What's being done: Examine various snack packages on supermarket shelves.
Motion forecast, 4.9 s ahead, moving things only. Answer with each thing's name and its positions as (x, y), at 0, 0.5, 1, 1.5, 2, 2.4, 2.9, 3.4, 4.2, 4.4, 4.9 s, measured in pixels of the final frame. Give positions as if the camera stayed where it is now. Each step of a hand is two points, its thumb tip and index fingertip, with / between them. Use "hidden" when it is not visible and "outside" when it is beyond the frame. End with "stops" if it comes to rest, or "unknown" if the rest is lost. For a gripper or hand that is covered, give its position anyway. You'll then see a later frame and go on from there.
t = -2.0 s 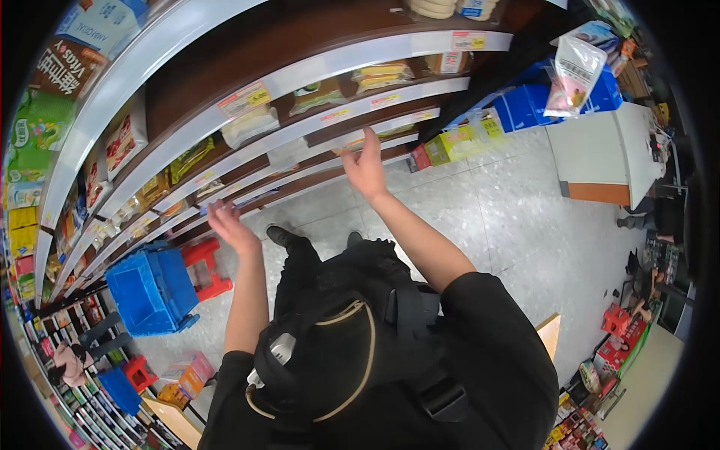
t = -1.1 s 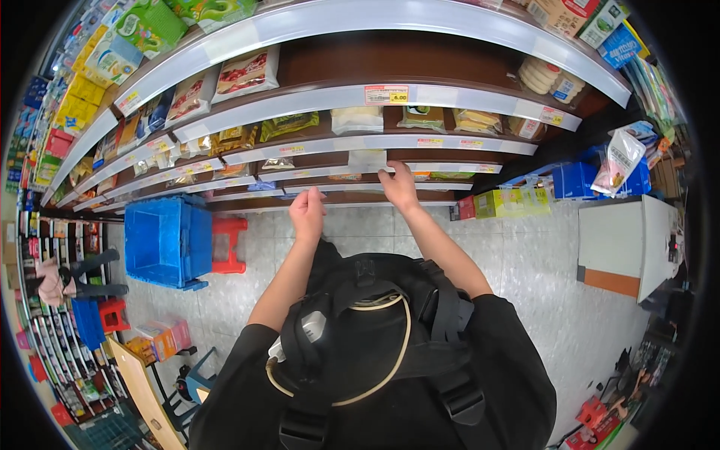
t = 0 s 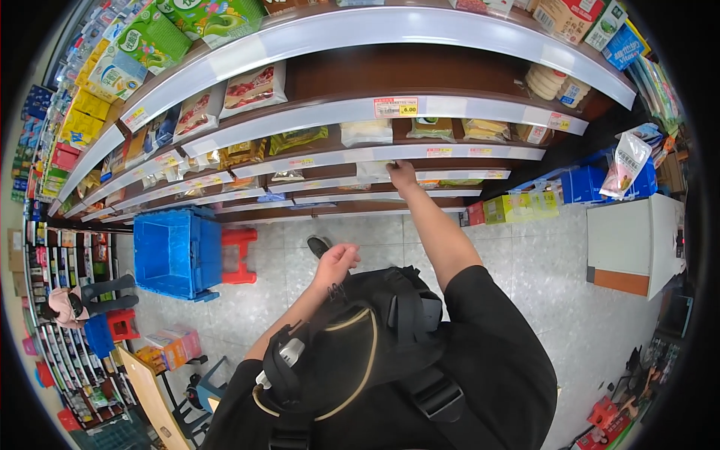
white and orange pumpkin toast pack: (374, 171) (382, 214) (421, 225) (449, 242) (439, 227) (409, 207) (361, 240) (389, 244) (367, 172) (361, 172) (353, 173)
left hand: (353, 248)/(358, 248) (359, 216)/(366, 211) (403, 234)/(394, 211) (425, 266)/(403, 214) (408, 267)/(400, 220) (372, 233)/(363, 207) (349, 233)/(376, 231) (368, 221)/(380, 217) (359, 168)/(354, 157) (359, 167)/(357, 158) (346, 175)/(338, 164)
right hand: (388, 166)/(390, 161) (407, 241)/(405, 224) (448, 220)/(417, 215) (451, 224)/(412, 221) (445, 209)/(428, 200) (420, 234)/(423, 212) (397, 239)/(395, 225) (401, 233)/(396, 234) (378, 148)/(385, 141) (367, 152)/(375, 142) (369, 173)/(379, 158)

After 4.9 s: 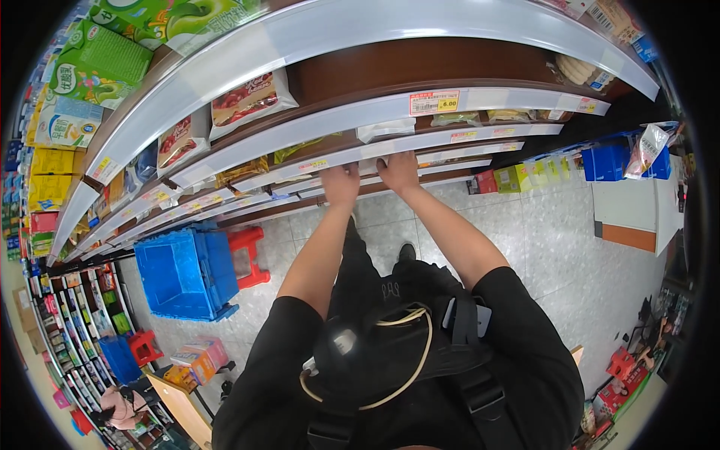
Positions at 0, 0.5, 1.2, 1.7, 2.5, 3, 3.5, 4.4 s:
small cream and yellow Swiss roll pack: hidden hidden hidden hidden (309, 228) (342, 254) (344, 252) (300, 263)
left hand: (354, 165)/(343, 153) (289, 175)/(285, 169) (297, 177)/(297, 174) (286, 170)/(292, 168) (306, 225)/(315, 217) (340, 256)/(335, 233) (332, 277)/(326, 251) (317, 276)/(304, 230)
right hand: (378, 159)/(387, 141) (330, 199)/(325, 166) (306, 174)/(309, 169) (314, 164)/(315, 154) (333, 232)/(327, 212) (370, 253)/(359, 227) (370, 238)/(354, 212) (343, 267)/(332, 236)

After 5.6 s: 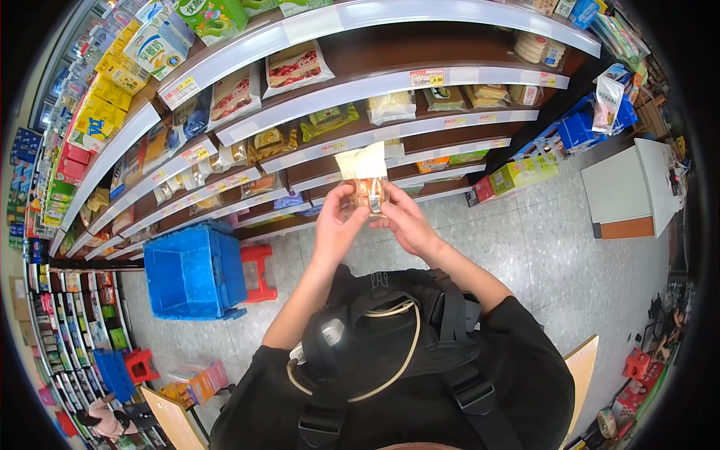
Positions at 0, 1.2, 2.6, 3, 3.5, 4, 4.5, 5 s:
small cream and yellow Swiss roll pack: (366, 181) (319, 174) (289, 171) stops
clear and gold cake roll pack: (272, 142) (272, 142) (271, 145) (277, 166) (311, 168) (320, 174) (336, 168) (328, 181)
left hand: (364, 208)/(354, 187) (315, 181)/(313, 176) (291, 191)/(297, 186) (264, 171)/(291, 160) (290, 176)/(304, 159) (299, 183)/(301, 156) (290, 196)/(283, 163) (287, 180)/(291, 159)
right hand: (384, 206)/(372, 184) (329, 180)/(329, 167) (303, 150)/(295, 139) (314, 183)/(306, 172) (372, 174)/(366, 162) (372, 180)/(364, 168) (351, 190)/(348, 167) (349, 170)/(338, 167)

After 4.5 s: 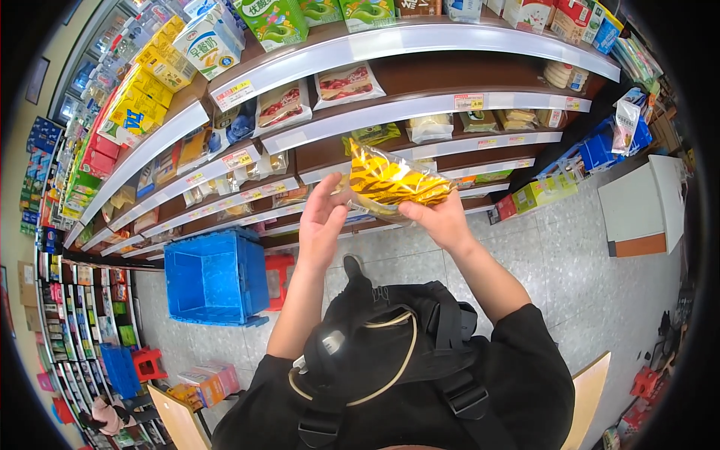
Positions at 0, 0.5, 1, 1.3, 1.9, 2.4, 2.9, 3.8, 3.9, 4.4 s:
clear and gold cake roll pack: (394, 184) (380, 195) (366, 194) (348, 191) (318, 156) stops
clear and green tiger cake roll pack: (374, 135) (374, 135) (374, 135) (374, 135) (374, 135) (374, 135) (370, 141) (394, 183) (398, 191) (412, 208)
left hand: (342, 208)/(332, 175) (337, 192)/(347, 172) (345, 204)/(346, 186) (332, 190)/(328, 188) (311, 166)/(302, 153) (310, 167)/(302, 154) (311, 198)/(297, 181) (355, 206)/(346, 173) (365, 208)/(371, 186) (372, 218)/(384, 217)
right hand: (403, 206)/(399, 183) (399, 187)/(387, 183) (407, 184)/(396, 178) (378, 203)/(382, 176) (333, 162)/(336, 151) (331, 165)/(333, 151) (391, 138)/(400, 124) (433, 185)/(426, 167) (440, 195)/(432, 174) (487, 203)/(461, 193)

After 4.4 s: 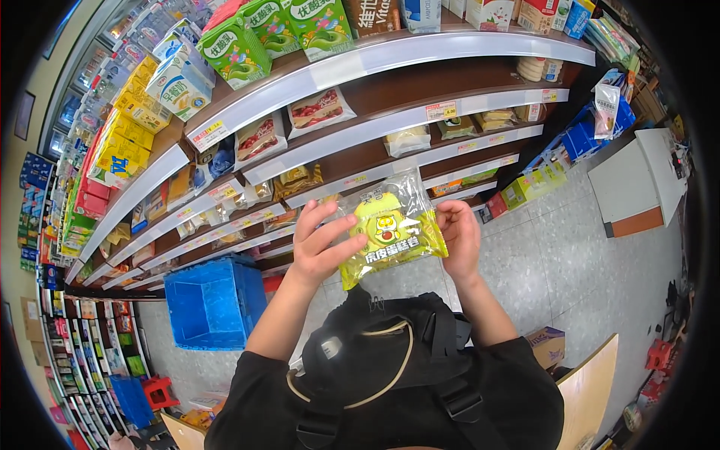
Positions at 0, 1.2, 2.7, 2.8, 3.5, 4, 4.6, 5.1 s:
clear and green tiger cake roll pack: (388, 228) (366, 219) (344, 160) stops
white and blue toast pack: (407, 139) (407, 139) (407, 139) (407, 139) (414, 191) (414, 199) (419, 185) (418, 174)
left hand: (353, 240)/(363, 239) (316, 213)/(338, 200) (371, 192)/(361, 170) (376, 190)/(366, 169) (395, 201)/(407, 198) (423, 204)/(439, 196) (411, 194)/(401, 177) (422, 192)/(395, 172)
right hand: (466, 212)/(440, 204) (401, 226)/(397, 206) (417, 153)/(434, 137) (426, 143)/(442, 130) (449, 192)/(441, 192) (443, 212)/(434, 212) (473, 204)/(475, 181) (421, 243)/(430, 190)

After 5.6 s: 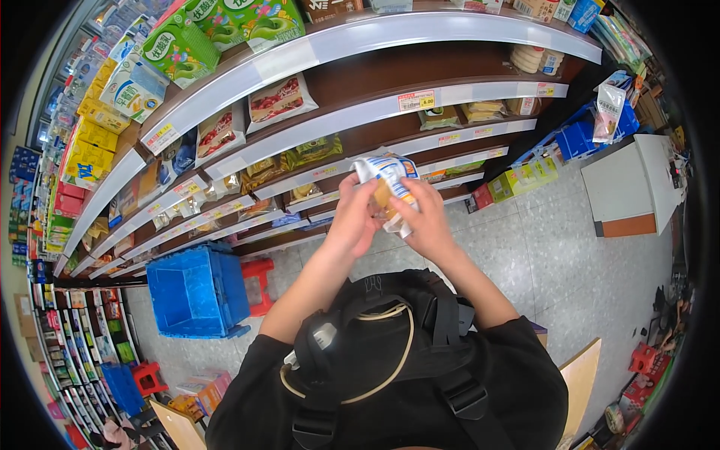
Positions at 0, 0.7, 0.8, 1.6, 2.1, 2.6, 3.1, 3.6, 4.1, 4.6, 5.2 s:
white and blue toast pack: (388, 191) (391, 152) (386, 141) (373, 129) (382, 130) stops
white red-bean sandwich cake pack: (279, 101) (279, 101) (279, 101) (279, 101) (279, 101) (279, 101) (279, 101) (284, 101) (295, 171) (339, 180) (325, 158)
left hand: (372, 182)/(365, 173) (390, 184)/(378, 161) (378, 170)/(365, 146) (366, 141)/(351, 125) (331, 198)/(323, 187) (146, 253)/(147, 242) (248, 176)/(250, 157) (280, 153)/(280, 133) (303, 173)/(328, 154) (321, 194)/(336, 160) (332, 182)/(315, 163)
right hand: (395, 227)/(391, 199) (411, 165)/(417, 150) (403, 152)/(410, 137) (388, 135)/(400, 115) (379, 160)/(382, 137) (409, 121)/(415, 110) (326, 114)/(327, 99) (316, 94)/(317, 82) (353, 177)/(346, 152) (386, 190)/(378, 178) (361, 226)/(364, 190)

